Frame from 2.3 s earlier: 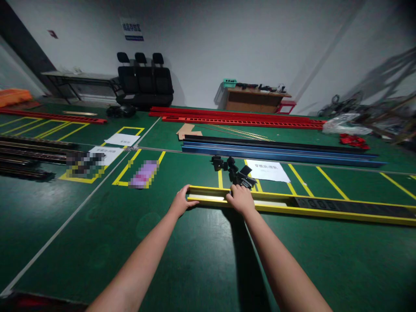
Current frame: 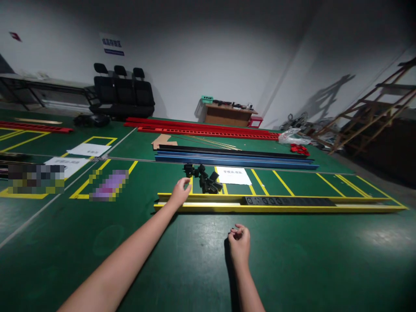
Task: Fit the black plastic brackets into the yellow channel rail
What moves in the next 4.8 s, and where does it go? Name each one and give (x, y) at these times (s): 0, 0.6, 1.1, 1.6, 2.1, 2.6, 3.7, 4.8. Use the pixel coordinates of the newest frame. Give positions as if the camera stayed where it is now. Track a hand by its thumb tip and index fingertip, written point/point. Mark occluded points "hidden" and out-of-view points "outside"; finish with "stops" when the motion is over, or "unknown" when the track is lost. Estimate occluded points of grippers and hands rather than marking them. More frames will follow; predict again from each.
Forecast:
black plastic bracket: hidden (202, 179) (189, 181) (142, 191) (154, 198) (152, 199) (151, 198) hidden
left hand: (190, 185)/(190, 181) (204, 187)/(205, 177) (194, 186)/(188, 173) (149, 190)/(142, 187) (153, 191)/(154, 194) (154, 190)/(156, 195) (158, 197)/(156, 197) unknown
right hand: (232, 233)/(237, 233) (232, 232)/(238, 233) (226, 229)/(227, 228) (213, 218)/(212, 218) (174, 192)/(176, 194) (170, 194)/(176, 195) stops

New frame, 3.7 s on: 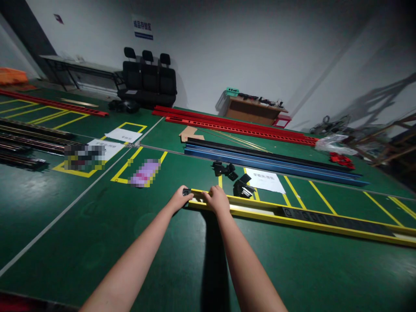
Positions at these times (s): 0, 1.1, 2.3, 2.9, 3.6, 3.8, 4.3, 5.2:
black plastic bracket: (187, 193) hidden (192, 194) (191, 197) (204, 196) (210, 196) (219, 198) (277, 209)
right hand: (205, 192)/(210, 195) (205, 192)/(210, 194) (191, 195)/(195, 192) (195, 195)/(204, 193) (203, 195)/(210, 194) (205, 196)/(214, 195) (215, 198)/(222, 196) (271, 207)/(283, 205)

